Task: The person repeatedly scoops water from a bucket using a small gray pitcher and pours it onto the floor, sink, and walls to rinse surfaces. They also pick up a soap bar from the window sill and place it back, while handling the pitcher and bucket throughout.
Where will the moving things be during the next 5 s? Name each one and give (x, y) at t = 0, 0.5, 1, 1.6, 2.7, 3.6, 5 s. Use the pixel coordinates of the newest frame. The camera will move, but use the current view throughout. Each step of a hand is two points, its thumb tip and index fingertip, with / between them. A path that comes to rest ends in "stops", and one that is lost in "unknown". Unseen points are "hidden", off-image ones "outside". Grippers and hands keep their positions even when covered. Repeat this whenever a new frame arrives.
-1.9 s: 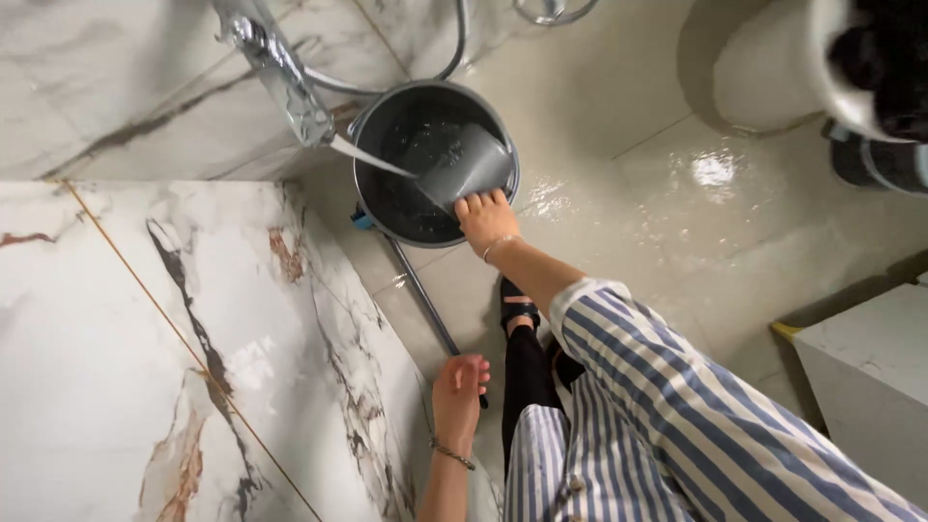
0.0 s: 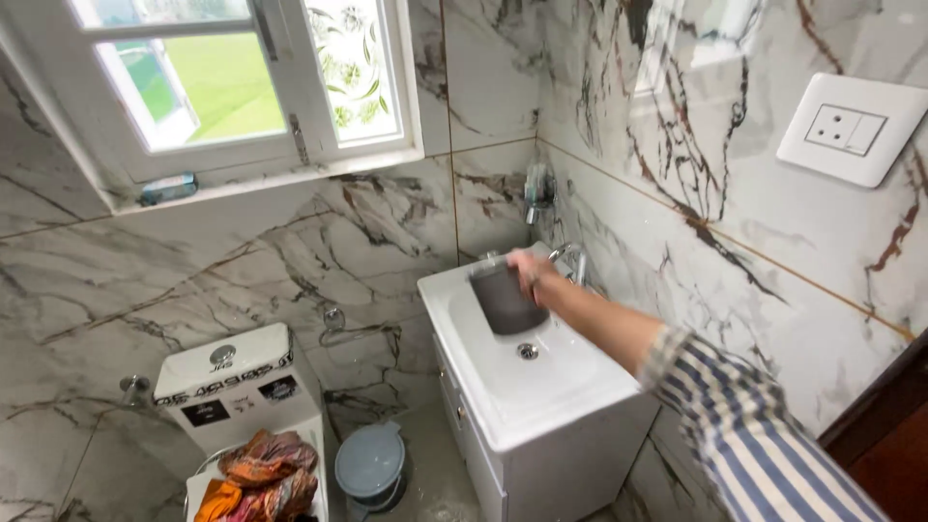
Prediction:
small gray pitcher: (506, 296) (513, 190) (554, 447) (541, 225) outside outside outside
right hand: (512, 259)/(524, 270) (521, 171)/(532, 181) (560, 416)/(573, 431) (523, 173)/(541, 202) outside outside outside

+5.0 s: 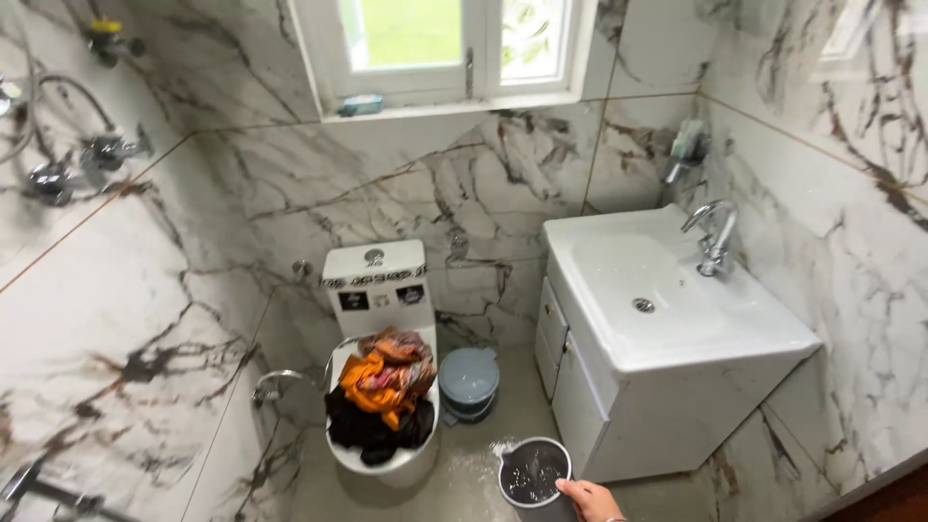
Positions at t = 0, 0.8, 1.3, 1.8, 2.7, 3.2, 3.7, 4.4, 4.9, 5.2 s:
small gray pitcher: (535, 480) (577, 81) (573, 341) (586, 185) (454, 496) outside outside outside (458, 491) (531, 383)
right hand: (559, 483)/(564, 493) (585, 54)/(586, 71) (583, 317)/(585, 333) (597, 150)/(594, 170) (438, 490)/(457, 485) outside outside outside (485, 494)/(489, 507) (555, 386)/(558, 399)

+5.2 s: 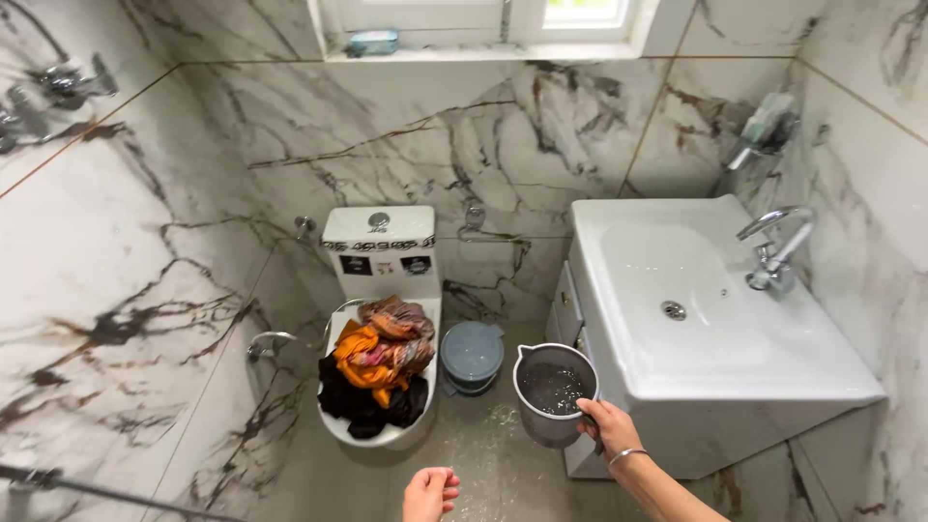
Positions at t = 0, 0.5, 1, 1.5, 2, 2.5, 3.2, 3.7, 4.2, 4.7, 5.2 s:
small gray pitcher: (554, 393) (579, 338) (535, 237) (540, 231) (555, 221) (601, 64) (578, 76) (541, 10) (561, 82) (525, 259) (433, 94)
light blue soap box: (371, 42) (371, 42) (371, 42) (378, 39) (377, 54) (374, 73) (365, 139) (374, 153) (393, 188) (356, 260) (297, 378)
left hand: (441, 471)/(449, 474) (428, 300)/(425, 303) (358, 87)/(349, 73) (391, 64)/(369, 31) (378, 79)/(366, 48) (386, 89)/(370, 75) (378, 152)/(364, 143) (387, 168)/(374, 159) (407, 198)/(392, 193) (376, 271)/(359, 263) (322, 394)/(301, 381)
right hand: (582, 401)/(583, 416) (610, 330)/(610, 345) (558, 239)/(557, 253) (563, 233)/(559, 246) (588, 214)/(585, 226) (608, 43)/(619, 50) (588, 29)/(599, 38) outside (587, 48)/(592, 62) (518, 211)/(527, 227) (420, 30)/(429, 59)

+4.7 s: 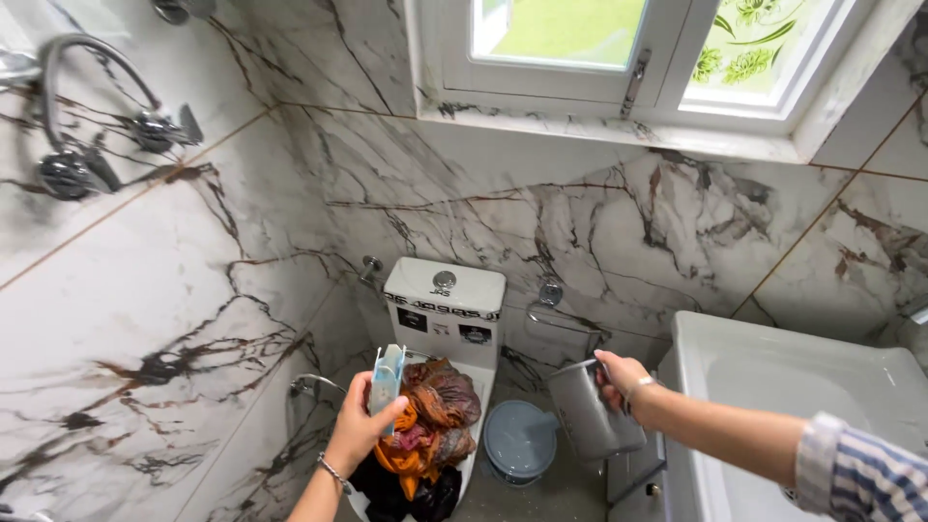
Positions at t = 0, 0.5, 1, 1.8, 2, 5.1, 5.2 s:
small gray pitcher: (594, 409) (510, 223) outside outside outside (615, 260) (590, 336)
light blue soap box: (386, 380) outside outside outside outside hidden hidden
left hand: (405, 400)/(390, 380) outside outside outside outside unknown
right hand: (597, 343)/(604, 368) (508, 148)/(512, 182) outside outside outside (631, 190)/(625, 221) (595, 267)/(597, 293)

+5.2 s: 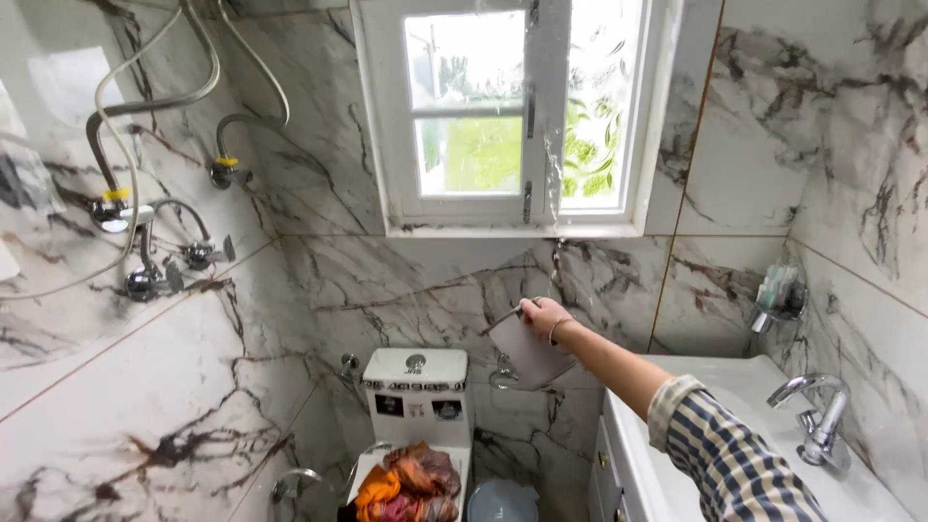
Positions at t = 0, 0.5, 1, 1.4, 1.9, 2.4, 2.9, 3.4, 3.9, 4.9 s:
small gray pitcher: (529, 348) outside outside (587, 453) (615, 355) (631, 363) (629, 369) (620, 369) (626, 363) outside
light blue soap box: hidden outside (447, 498) (493, 331) (596, 214) (599, 200) (597, 197) (597, 197) hidden hidden
right hand: (522, 298)/(529, 317) (544, 509)/outside (597, 500)/(601, 520) (613, 448)/(612, 466) (638, 367)/(639, 377) (653, 373)/(648, 380) (655, 379)/(653, 387) (649, 377)/(646, 385) (646, 374)/(644, 381) outside

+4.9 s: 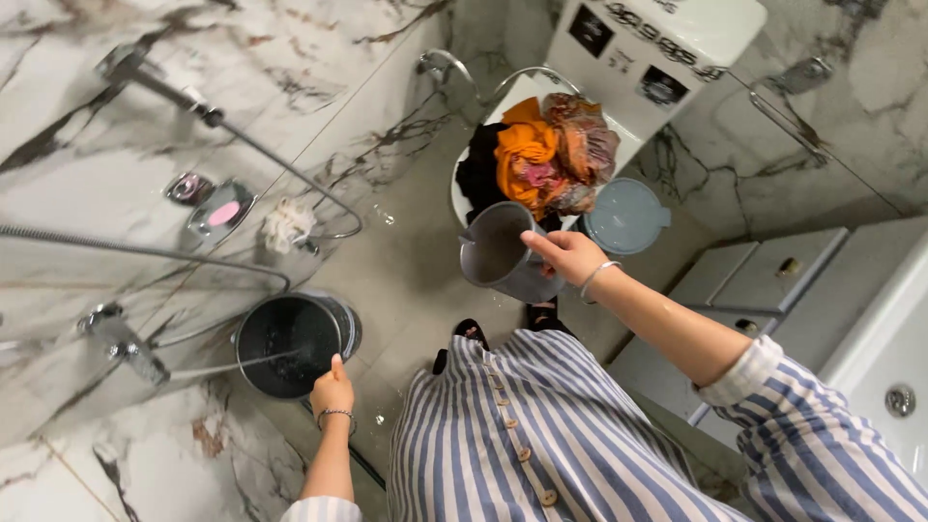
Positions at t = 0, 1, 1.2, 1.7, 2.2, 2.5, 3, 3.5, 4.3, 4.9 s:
small gray pitcher: (510, 254) (286, 331) (296, 318) (298, 353) (368, 318) (544, 289) outside outside outside outside
left hand: (338, 354)/(345, 377) (370, 483)/(377, 481) (356, 493)/(366, 490) (358, 498)/(367, 494) (325, 389)/(329, 388) (384, 319)/(388, 320) (557, 284)/(556, 288) (592, 270)/(587, 275) (583, 281)/(580, 285) (564, 303)/(561, 306)
right hand: (527, 240)/(540, 261) (306, 355)/(305, 344) (316, 342)/(315, 336) (307, 348)/(321, 340) (396, 328)/(402, 336) (569, 308)/(569, 327) outside outside outside outside

